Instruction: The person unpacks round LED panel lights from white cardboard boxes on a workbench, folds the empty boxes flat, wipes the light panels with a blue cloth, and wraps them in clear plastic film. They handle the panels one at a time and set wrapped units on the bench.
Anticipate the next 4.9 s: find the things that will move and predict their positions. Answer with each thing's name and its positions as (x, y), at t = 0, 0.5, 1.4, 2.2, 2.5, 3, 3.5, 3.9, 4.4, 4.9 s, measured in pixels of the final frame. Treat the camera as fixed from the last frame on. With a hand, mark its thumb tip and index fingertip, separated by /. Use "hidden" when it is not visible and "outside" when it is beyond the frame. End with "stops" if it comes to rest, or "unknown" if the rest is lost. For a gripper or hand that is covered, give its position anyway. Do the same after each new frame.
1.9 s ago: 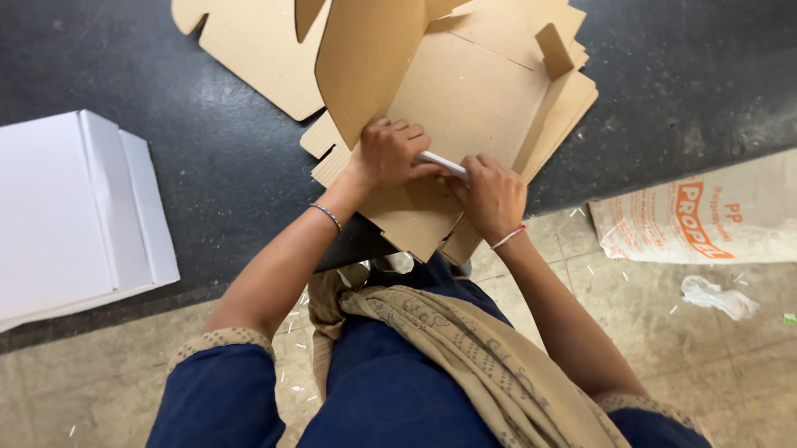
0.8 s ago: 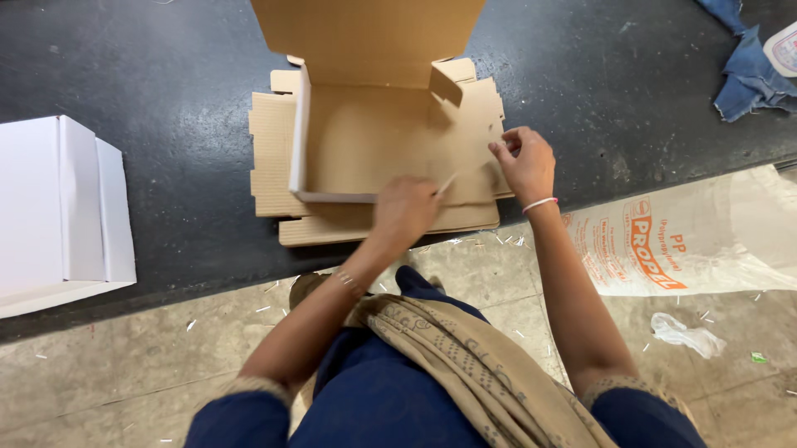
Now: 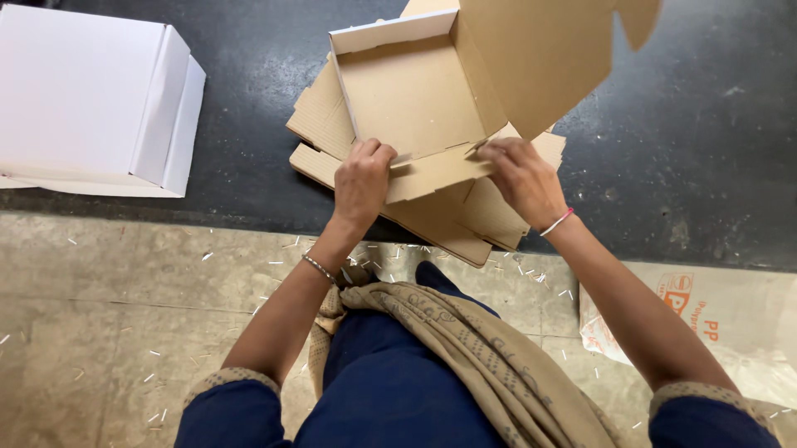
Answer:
cardboard box with hinged lid: (417, 100) (409, 98) (407, 88) (410, 100) (426, 86) (403, 117) (398, 120) (395, 111) (406, 104) (406, 104)
round black-rimmed LED panel light: hidden hidden hidden outside outside outside outside (682, 137) (748, 188) (606, 158)
round black-rimmed LED panel light: hidden hidden hidden hidden outside outside outside (668, 141) (678, 150) (678, 150)
left hand: (391, 160)/(393, 158) (424, 201)/(403, 159) (409, 150)/(414, 139) (453, 168)/(436, 168) (475, 192)/(474, 128) (489, 181)/(467, 137) (472, 190)/(469, 140) (468, 186)/(462, 129) (555, 222)/(579, 191) (511, 177)/(502, 150)
right hand: (492, 172)/(484, 152) (489, 157)/(472, 133) (475, 134)/(453, 116) (461, 167)/(465, 146) (515, 71)/(521, 51) outside (639, 0)/outside (719, 181)/(710, 170) outside (580, 205)/(583, 182)

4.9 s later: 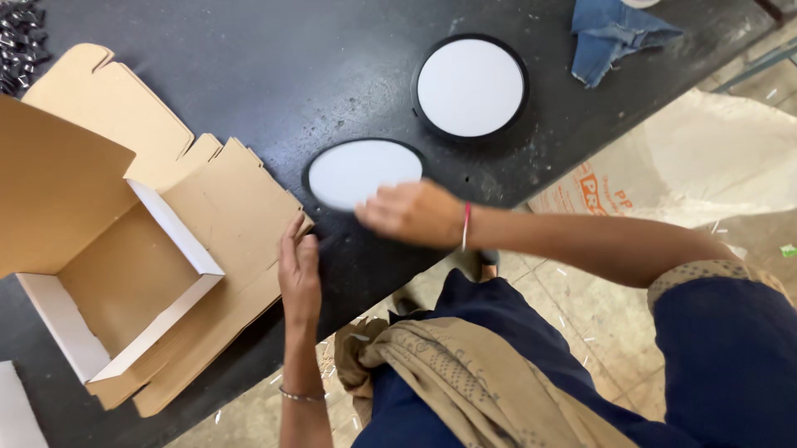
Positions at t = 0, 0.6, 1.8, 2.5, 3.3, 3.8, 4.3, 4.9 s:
round black-rimmed LED panel light: (365, 174) (370, 181) (401, 152) (401, 152) (401, 152) (399, 156) (401, 154) (404, 152)
round black-rimmed LED panel light: (471, 87) (451, 60) (469, 30) stops
blue denim cloth: (613, 35) (613, 35) outside outside outside (451, 130) (387, 151) (375, 145)
left hand: (314, 240)/(299, 216) (343, 203)/(314, 193) (358, 171)/(330, 156) (379, 183)/(365, 172) (381, 230)/(354, 226) (382, 199)/(361, 197) (393, 204)/(359, 184) (385, 198)/(364, 177)
right hand: (380, 225)/(364, 208) (461, 123)/(453, 87) outside outside outside (458, 121)/(435, 103) (399, 151)/(360, 137) (394, 155)/(348, 145)

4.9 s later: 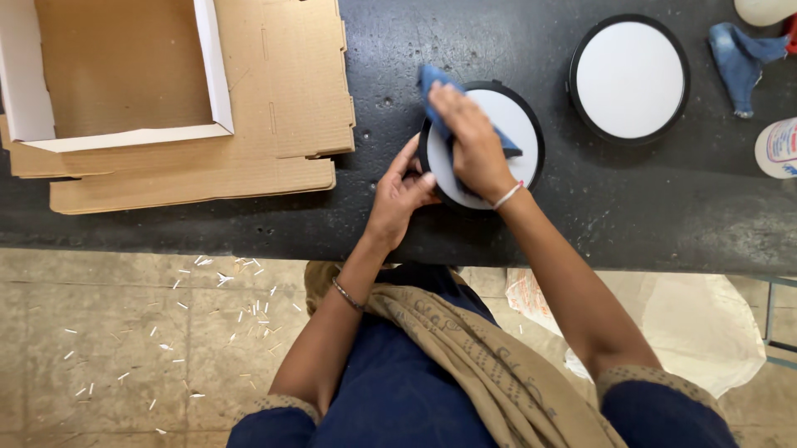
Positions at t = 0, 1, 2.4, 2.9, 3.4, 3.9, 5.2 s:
round black-rimmed LED panel light: (482, 146) (479, 148) (439, 82) stops
round black-rimmed LED panel light: (630, 78) (630, 78) (620, 87) (633, 85) (635, 89) (637, 87) (610, 89)
blue denim cloth: (458, 115) (516, 105) (574, 128) (566, 132) (665, 115) (563, 103) (537, 173)
left hand: (431, 172)/(424, 135) (434, 172)/(420, 135) (536, 114)/(530, 86) (542, 131)/(536, 90) (548, 133)/(541, 91) (535, 113)/(533, 87) (522, 107)/(517, 81)
right hand: (467, 137)/(436, 95) (534, 134)/(514, 97) (585, 150)/(569, 115) (570, 153)/(550, 122) (689, 109)/(701, 68) (563, 103)/(550, 70) (555, 195)/(546, 170)

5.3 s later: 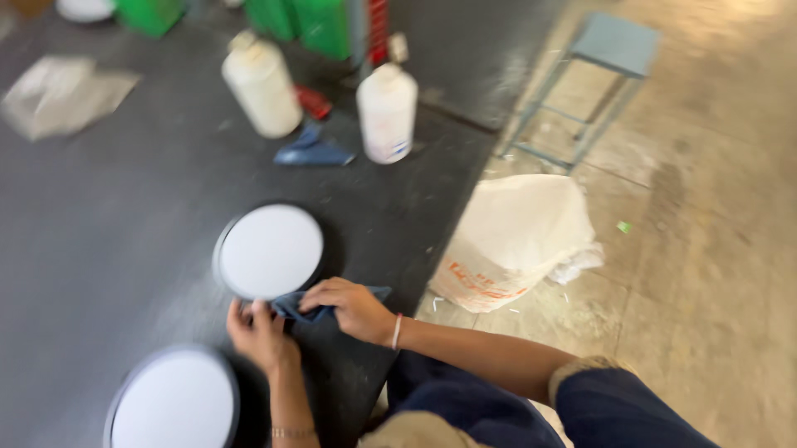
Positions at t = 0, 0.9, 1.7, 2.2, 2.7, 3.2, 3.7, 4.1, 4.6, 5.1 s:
blue denim cloth: (311, 304) (326, 209) stops
clear plastic bag: hidden hidden hidden hidden (503, 256) (531, 238) (450, 359) (466, 388) (400, 353) (300, 351)
left hand: (261, 300)/(241, 293) (417, 228)/(408, 212) (453, 236)/(436, 204) (423, 260)/(403, 232) (460, 218)/(445, 185) (500, 254)/(506, 247) (493, 390)/(492, 338) outside (335, 420)/(340, 429) outside
right hand: (340, 307)/(306, 310) (518, 248)/(510, 247) (471, 264)/(466, 266) (439, 259)/(441, 263) (492, 225)/(484, 238) (567, 209)/(551, 216) (473, 356)/(445, 348) (411, 361)/(404, 326) (389, 365)/(351, 313) (362, 342)/(306, 291)

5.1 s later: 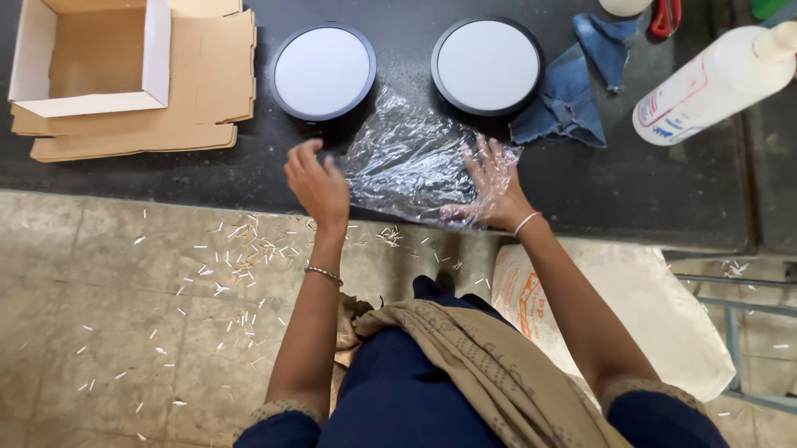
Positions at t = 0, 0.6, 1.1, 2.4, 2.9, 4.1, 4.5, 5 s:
round black-rimmed LED panel light: (487, 66) (487, 66) (484, 67) (533, 192) (476, 150) (457, 104) (459, 162) (459, 152)
clear plastic bag: (417, 162) (421, 177) (409, 172) (451, 130) (444, 124) (462, 63) (463, 131) (476, 143)
left hand: (335, 152)/(326, 142) (438, 157)/(409, 118) (472, 211)/(471, 164) (516, 177)/(516, 150) (523, 163)/(525, 135) (423, 72)/(426, 67) (439, 80)/(446, 81) (467, 82)/(464, 76)
right hand: (444, 214)/(465, 143) (545, 204)/(546, 193) (535, 88)/(508, 69) (571, 158)/(555, 163) (525, 170)/(515, 163) (583, 72)/(572, 68) (485, 118)/(469, 118) (490, 131)/(485, 132)

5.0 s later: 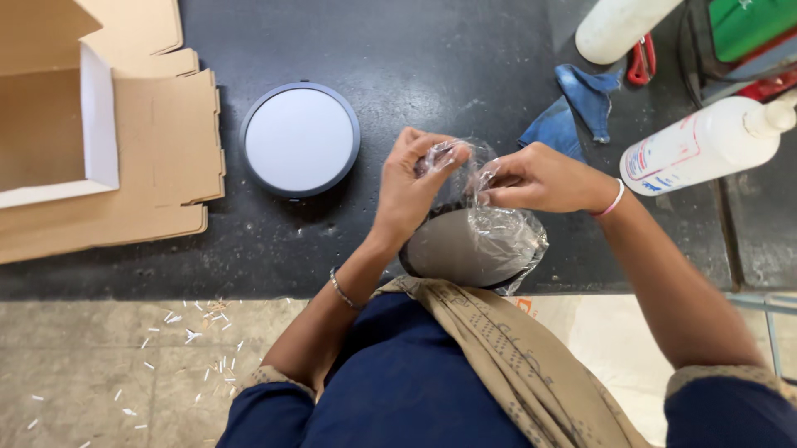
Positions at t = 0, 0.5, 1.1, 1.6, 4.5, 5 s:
clear plastic bag: (478, 214) (487, 233) (492, 233) (487, 237) hidden hidden
left hand: (467, 156)/(461, 146) (476, 199)/(477, 180) (487, 204)/(470, 194) (466, 217)/(488, 209) unknown
right hand: (491, 201)/(484, 197) (483, 204)/(474, 197) (484, 210)/(473, 193) (485, 206)/(483, 197) (553, 338)/(546, 342) (535, 350)/(531, 356)

